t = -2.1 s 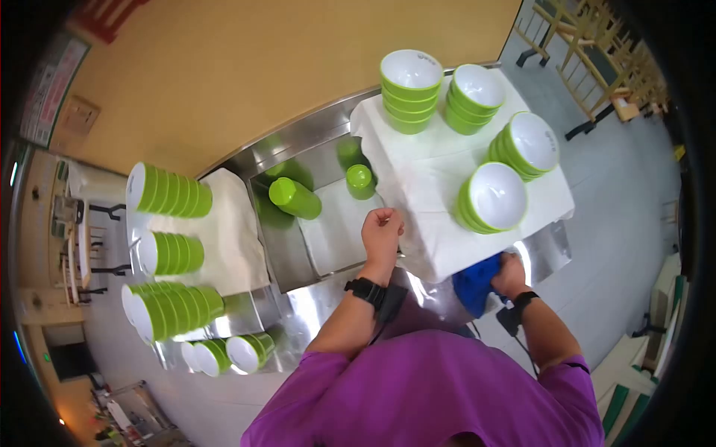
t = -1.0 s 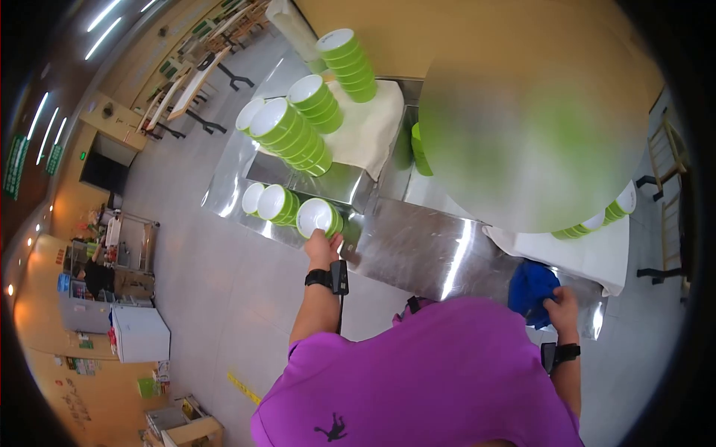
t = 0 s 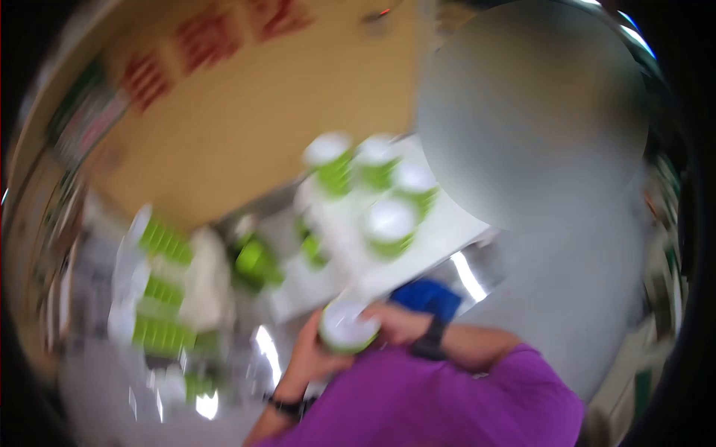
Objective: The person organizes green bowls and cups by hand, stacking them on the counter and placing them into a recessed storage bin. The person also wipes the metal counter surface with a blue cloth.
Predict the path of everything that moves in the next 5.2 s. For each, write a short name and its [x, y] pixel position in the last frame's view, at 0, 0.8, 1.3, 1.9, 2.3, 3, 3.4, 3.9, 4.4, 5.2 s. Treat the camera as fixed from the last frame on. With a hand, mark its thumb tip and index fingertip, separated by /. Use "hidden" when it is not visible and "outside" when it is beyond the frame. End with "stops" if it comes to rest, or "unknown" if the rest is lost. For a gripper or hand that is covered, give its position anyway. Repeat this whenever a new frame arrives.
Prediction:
blue cloth: [426, 299] [426, 299] [426, 299] [426, 299] [423, 299] [434, 300] [408, 308] [429, 294] [417, 297] [418, 297]
short stack of green bowls: [350, 324] [335, 318] [351, 328] [329, 320] [277, 285] [301, 235] [308, 237] stops
left hand: [356, 363]/[332, 310] [328, 335]/[315, 307] [341, 338]/[325, 304] [321, 341]/[303, 303] [273, 291]/[271, 287] [298, 237]/[300, 241] [306, 237]/[309, 242] [316, 245]/[315, 252] [273, 342]/[273, 342] [189, 387]/[194, 383]
right hand: [359, 320]/[341, 319] [346, 332]/[340, 308] [350, 332]/[341, 298] [354, 315]/[348, 315] [416, 323]/[417, 308] [417, 317]/[420, 307] [411, 311]/[408, 295] [416, 315]/[419, 306] [417, 309]/[416, 299] [411, 314]/[413, 309]

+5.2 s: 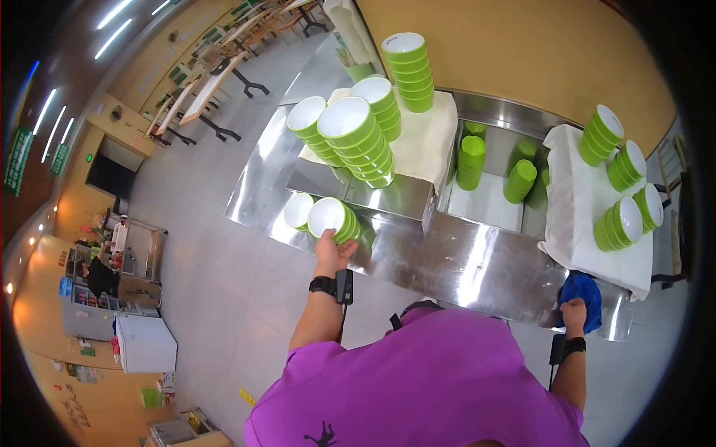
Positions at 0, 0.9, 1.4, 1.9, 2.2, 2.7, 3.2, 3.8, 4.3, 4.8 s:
short stack of green bowls: [329, 219] [501, 265] [504, 268] [518, 241] [512, 243] [518, 214] [512, 170] [496, 182] stops
short stack of green bowls: [348, 228] hidden hidden [490, 277] stops
left hand: [334, 230]/[338, 228] [493, 271]/[491, 263] [490, 300]/[506, 246] [507, 269]/[502, 211] [501, 244]/[496, 209] [493, 185]/[509, 205] [478, 225]/[466, 219] [478, 219]/[467, 210] stops
right hand: [565, 306]/[568, 304] [504, 302]/[514, 241] [501, 297]/[514, 244] [514, 276]/[535, 221] [511, 280]/[539, 212] [522, 236]/[537, 195] [518, 169]/[511, 176] [499, 178]/[495, 190] [495, 177]/[492, 186] [492, 186]/[493, 195]

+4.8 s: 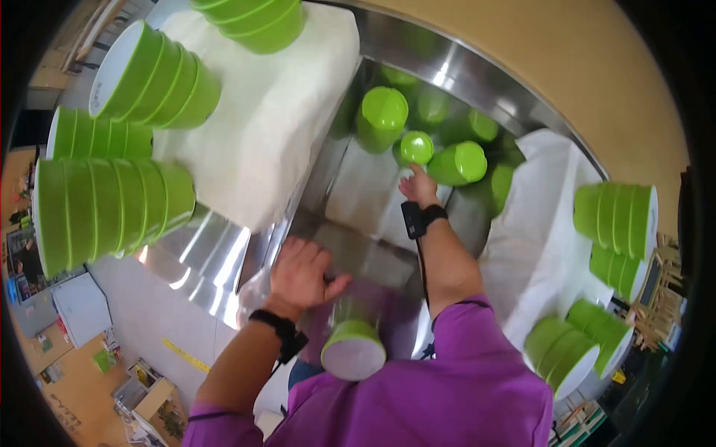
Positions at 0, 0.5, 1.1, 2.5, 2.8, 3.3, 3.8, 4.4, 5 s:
short stack of green bowls: [354, 350] [356, 350] [426, 199] [418, 143] [417, 139] [418, 147] stops
left hand: [347, 276]/[329, 259] [347, 277]/[327, 262] [346, 277]/[327, 262] [348, 274]/[329, 256] [348, 274]/[329, 257] [348, 274]/[329, 254] [344, 279]/[325, 263] [312, 317]/[310, 299] [130, 245]/[136, 237]
right hand: [410, 161]/[409, 173] [364, 392]/[367, 359] [460, 234]/[424, 231] [440, 157]/[412, 163] [431, 153]/[414, 160] [424, 150]/[419, 161] [402, 176]/[400, 181] [357, 355]/[364, 351] [369, 338]/[376, 335]

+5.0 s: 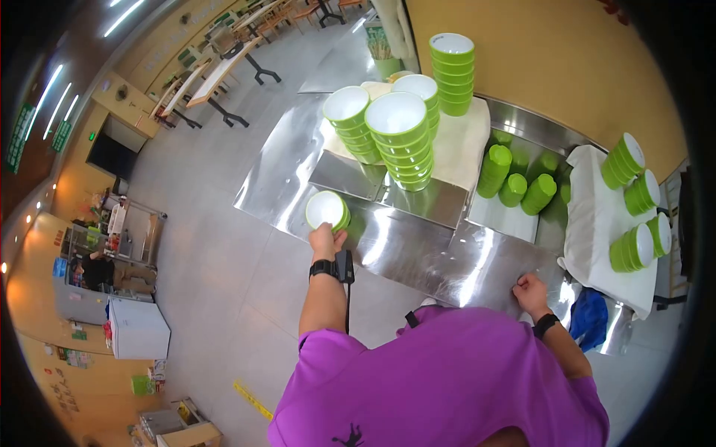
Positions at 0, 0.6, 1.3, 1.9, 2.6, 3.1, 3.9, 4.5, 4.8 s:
short stack of green bowls: [328, 211] [500, 285] [545, 267] [546, 190] [523, 176] [517, 182] [524, 180] stops
left hand: [328, 222]/[328, 222] [482, 280]/[484, 272] [524, 287]/[558, 252] [545, 202]/[537, 182] [523, 175]/[520, 179] [517, 180]/[512, 188] [501, 224]/[498, 219] [421, 154]/[374, 123] [414, 148]/[383, 130]
right hand: [518, 288]/[521, 284] [524, 274]/[516, 258] [562, 252]/[538, 258] [543, 254]/[552, 248] [543, 252]/[553, 245] [542, 254]/[553, 244] [544, 257]/[552, 250] [540, 271]/[546, 266] [538, 276]/[544, 273]

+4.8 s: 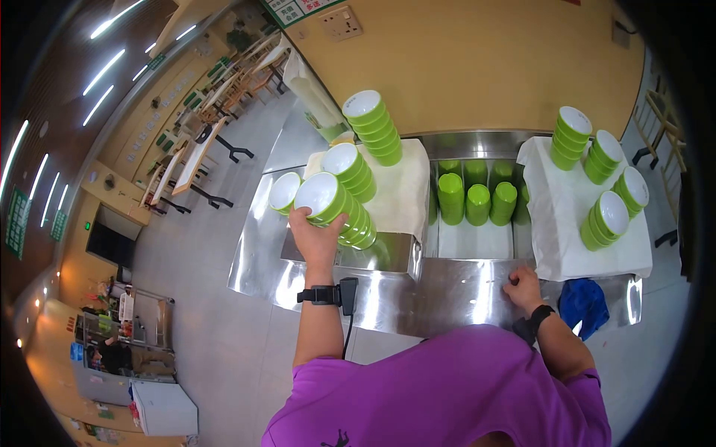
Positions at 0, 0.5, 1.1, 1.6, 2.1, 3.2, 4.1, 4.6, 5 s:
short stack of green bowls: [321, 198] [347, 190] [500, 282] [493, 247] [481, 187] stops
short stack of green bowls: [347, 219] [347, 219] [347, 219] [347, 219] [347, 219] [347, 219] [336, 213] [395, 208] [510, 273]
left hand: [340, 217]/[308, 211] [354, 229]/[315, 206] [492, 308]/[483, 257] [488, 258]/[487, 236] [482, 184]/[480, 191] [498, 198]/[490, 209] [359, 228]/[332, 224] [395, 232]/[368, 216] [503, 285]/[495, 257]
right hand: [508, 286]/[514, 282] [496, 285]/[505, 261] [518, 259]/[502, 260] [524, 243]/[513, 248] [509, 268]/[518, 254] [509, 269]/[518, 255] [519, 289]/[523, 284] [517, 262]/[519, 243] [526, 246]/[507, 250]

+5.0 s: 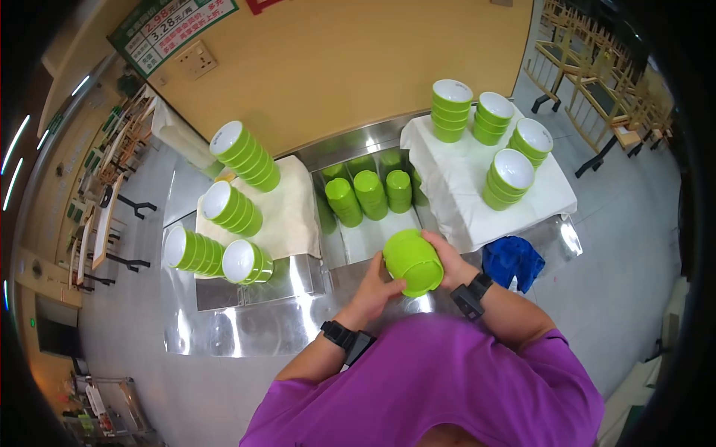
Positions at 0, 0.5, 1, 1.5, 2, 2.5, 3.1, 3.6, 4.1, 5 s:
short stack of green bowls: [413, 263] [394, 213] [398, 167] stops
short stack of green bowls: [247, 263] [247, 263] [247, 263] [247, 263] [247, 263] [246, 262] [257, 258] [432, 269] [390, 221] [360, 239]
left hand: [407, 279]/[393, 252] [392, 219]/[394, 217] [399, 163]/[401, 170] [399, 168]/[401, 178] [396, 236]/[392, 233] [267, 276]/[241, 268] [273, 274]/[256, 272] [415, 277]/[418, 261] [387, 229]/[387, 222] [361, 232]/[361, 241]
right hand: [422, 232]/[403, 241] [423, 246]/[431, 234] [424, 255]/[429, 237] [426, 251]/[431, 235] [425, 257]/[430, 239] [439, 258]/[440, 244] [486, 238]/[497, 221] [463, 276]/[442, 236] [419, 236]/[427, 218] [417, 257]/[425, 238]

